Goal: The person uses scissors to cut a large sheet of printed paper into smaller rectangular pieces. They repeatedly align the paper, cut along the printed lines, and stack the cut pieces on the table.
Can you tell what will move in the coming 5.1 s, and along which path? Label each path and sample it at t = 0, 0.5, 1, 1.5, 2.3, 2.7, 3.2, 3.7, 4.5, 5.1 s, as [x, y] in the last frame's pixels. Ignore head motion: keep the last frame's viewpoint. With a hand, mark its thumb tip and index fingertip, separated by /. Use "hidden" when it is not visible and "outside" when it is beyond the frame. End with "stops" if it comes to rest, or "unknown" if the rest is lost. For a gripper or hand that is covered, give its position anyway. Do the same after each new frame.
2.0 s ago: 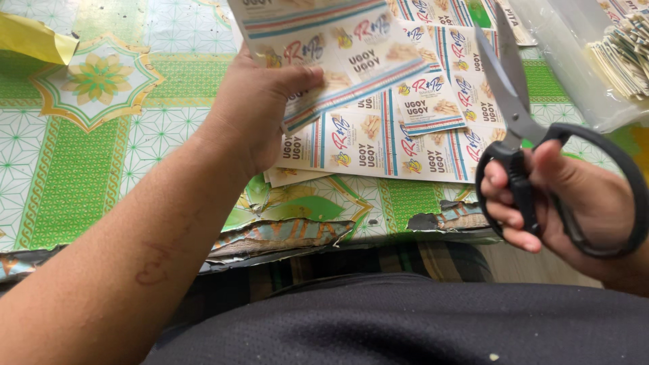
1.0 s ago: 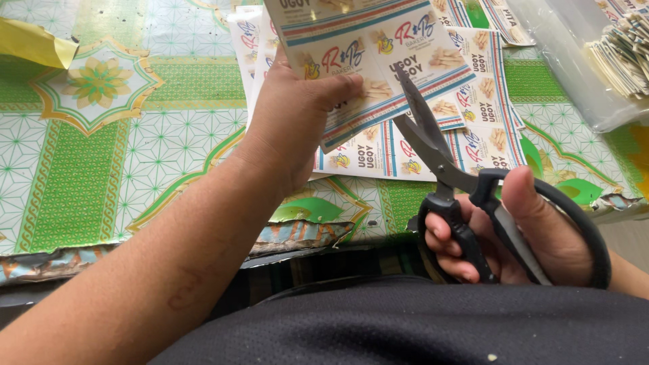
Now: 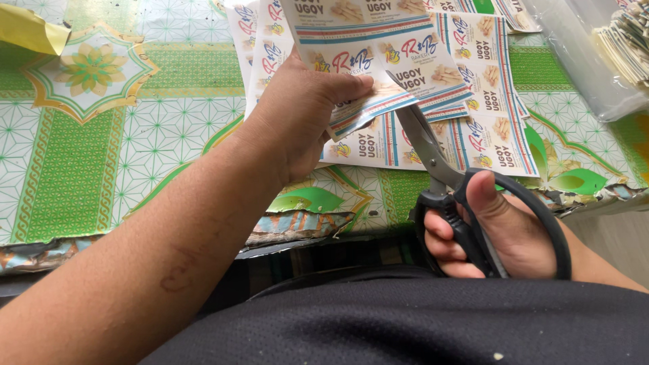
black-handled scissors: [442, 170] [442, 167] [441, 168] [443, 168] [456, 179] [463, 191] [457, 187] [456, 188] [454, 189] [593, 68]
printed label sheet: [375, 51] [398, 73] [399, 88] [390, 93] [393, 104] [403, 115] [399, 113] [398, 113] [397, 115] [387, 134]
left hand: [374, 84]/[369, 49] [395, 106]/[398, 82] [414, 119]/[421, 107] [414, 121]/[425, 113] [422, 141]/[435, 131] [428, 151]/[437, 141] [423, 141]/[432, 143] [423, 141]/[431, 140] [419, 144]/[431, 143] [367, 159]/[402, 163]
right hand: [494, 172]/[447, 238] [491, 164]/[437, 229] [483, 153]/[428, 221] [485, 152]/[441, 223] [491, 118]/[430, 200] [478, 105]/[401, 164] [473, 102]/[408, 172] [474, 102]/[405, 167] [472, 107]/[408, 168] [496, 89]/[525, 82]

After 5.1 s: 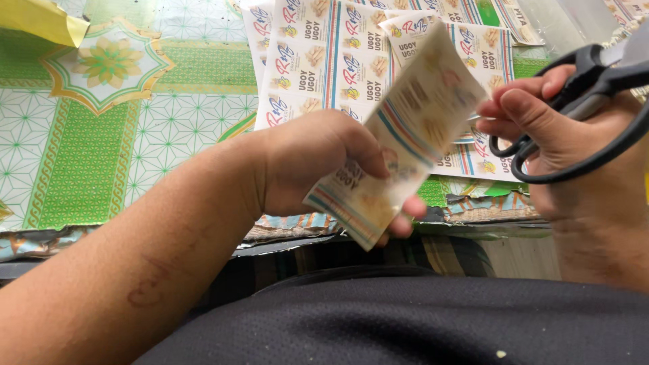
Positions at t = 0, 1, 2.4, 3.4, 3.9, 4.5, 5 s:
black-handled scissors: [608, 79] [524, 167] [459, 165] [518, 65] [487, 64] [497, 55] [532, 56]
printed label sheet: [401, 137] [406, 34] [415, 102] [370, 104] [366, 104] [372, 103] [311, 93]
printed label strip: [411, 35] [411, 35] [411, 35] [411, 35] [428, 70] [433, 66] [457, 67]
small printed label: hidden hidden [471, 102] [441, 130] [434, 136] [437, 136] [386, 113]
left hand: [380, 161]/[413, 167] [343, 51]/[363, 1] [390, 111]/[398, 69] [430, 191]/[433, 134] [426, 202]/[419, 132] [427, 204]/[419, 137] [388, 169]/[376, 100]
right hand: [511, 97]/[539, 91] [621, 156]/[507, 224] [512, 150]/[462, 228] [481, 94]/[500, 99] [457, 99]/[478, 94] [463, 95]/[479, 83] [490, 92]/[507, 82]

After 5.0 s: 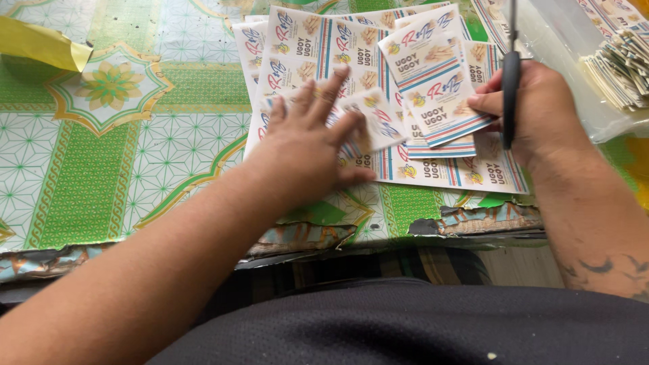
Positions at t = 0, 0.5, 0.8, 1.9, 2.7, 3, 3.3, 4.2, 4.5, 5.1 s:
black-handled scissors: [511, 61] [531, 66] [525, 79] [562, 73] [598, 93] [509, 174] [451, 184] [437, 181] [434, 173] [513, 114]
printed label sheet: [289, 109] [249, 93] stops
printed label strip: [434, 76] [424, 78] [421, 91] [403, 123] [395, 128] [346, 58] [382, 74] [373, 93] [378, 126] [376, 116]
small printed label: [370, 122] [317, 89] stops
left hand: [375, 177]/[361, 109] [391, 120]/[364, 82] [368, 128]/[347, 70] [358, 105]/[368, 87] [359, 133]/[367, 79] [317, 80]/[302, 22] [353, 91]/[342, 31] [365, 98]/[353, 49] [380, 132]/[374, 89] [369, 114]/[362, 63]
right hand: [473, 97]/[489, 87] [480, 109]/[496, 95] [478, 113]/[495, 99] [486, 113]/[514, 98] [626, 119]/[545, 152] [583, 167]/[487, 231] [509, 176]/[454, 255] [480, 174]/[447, 248] [481, 158]/[442, 237] [495, 139]/[479, 161]

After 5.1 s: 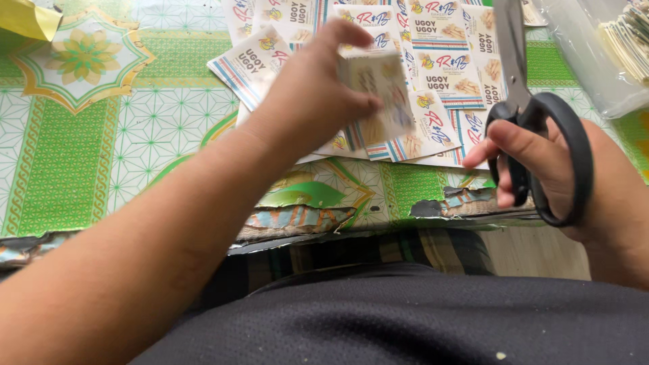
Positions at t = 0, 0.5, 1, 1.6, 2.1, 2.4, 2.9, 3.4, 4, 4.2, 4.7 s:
black-handled scissors: [519, 99] [503, 104] [533, 85] [516, 66] [493, 36] [454, 43] [471, 43] [453, 56] [458, 64] [419, 103] [518, 57]
printed label strip: [377, 99] [404, 140] [410, 146] [365, 69] [221, 73] stops
small printed label: [426, 127] [435, 124] [440, 128] [386, 40] [240, 33] stops
printed label strip: [371, 57] [371, 57] [371, 57] [371, 57] [371, 57] [374, 86] [389, 79] [404, 84] [413, 91] [405, 96] [401, 87]
printed label strip: [444, 51] [444, 51] [444, 51] [444, 51] [444, 51] [444, 51] [444, 51] [444, 51] [444, 51] [444, 51] [485, 57]
left hand: [370, 100]/[363, 46] [388, 152]/[394, 103] [388, 157]/[402, 113] [332, 66]/[339, 34] [349, 111]/[324, 55] [412, 181]/[415, 125] [399, 162]/[418, 139] [400, 165]/[400, 108] [401, 167]/[404, 107] [405, 158]/[372, 82] [383, 153]/[380, 103]
right hand: [501, 126]/[483, 149] [477, 127]/[464, 134] [516, 98]/[498, 124] [479, 115]/[489, 104] [475, 67]/[502, 47] [438, 95]/[485, 62] [437, 99]/[483, 74] [432, 103]/[468, 80] [423, 115]/[455, 85] [405, 139]/[435, 104] [504, 96]/[545, 79]

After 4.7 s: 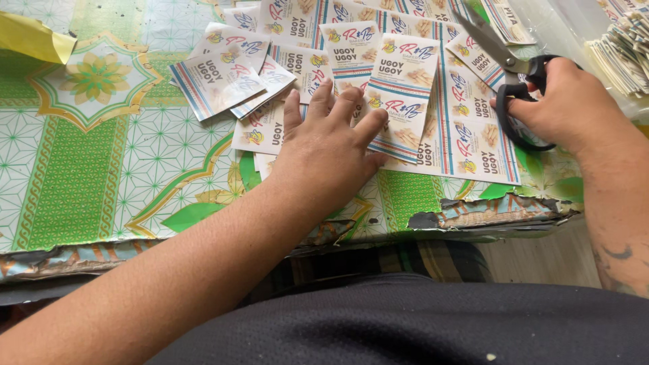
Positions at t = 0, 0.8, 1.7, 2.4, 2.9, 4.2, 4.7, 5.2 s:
black-handled scissors: [517, 66] [473, 65] [483, 58] [453, 60] [428, 79] [534, 91] [517, 124] [521, 146]
printed label strip: [402, 97] [408, 104] [410, 121] [413, 117] [412, 119] [430, 117] [440, 124] [449, 126]
printed label strip: [352, 61] [357, 73] [357, 67] [350, 74] hidden hidden hidden hidden
left hand: [383, 161]/[381, 111] [381, 159]/[380, 113] [380, 167]/[403, 84] [398, 185]/[391, 109] [385, 109]/outside [363, 124]/[389, 66] [389, 135]/[377, 61] [378, 130]/[415, 82]
right hand: [504, 105]/[544, 88] [468, 106]/[497, 84] [457, 89]/[456, 89] [428, 112]/[436, 84] [450, 126]/[450, 76] [477, 125]/[507, 97] [474, 151]/[488, 125] [478, 165]/[492, 135]

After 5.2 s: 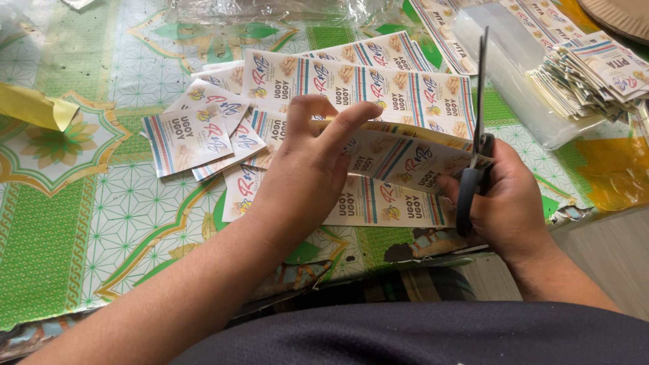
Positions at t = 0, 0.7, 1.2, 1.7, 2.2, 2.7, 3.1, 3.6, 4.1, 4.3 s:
black-handled scissors: [477, 162] [487, 134] [507, 143] [517, 130] [512, 133] [486, 142] [492, 131] [503, 123] [494, 124] [470, 127]
printed label strip: [401, 155] [391, 162] [392, 165] [383, 162] [388, 163] [383, 154] [383, 146] stops
left hand: [344, 159]/[370, 115] [347, 169]/[354, 111] [352, 168]/[370, 123] [340, 164]/[362, 123] [346, 159]/[364, 133] [339, 142]/[359, 122] [340, 145]/[338, 114] [339, 143]/[346, 111] [334, 149]/[342, 124] [331, 150]/[338, 125]
right hand: [441, 183]/[451, 154] [434, 164]/[465, 140] [437, 164]/[470, 148] [449, 150]/[486, 137] [450, 158]/[484, 138] [447, 162]/[471, 144] [448, 159]/[473, 137] [446, 155]/[473, 138] [439, 161]/[466, 136] [432, 165]/[451, 143]

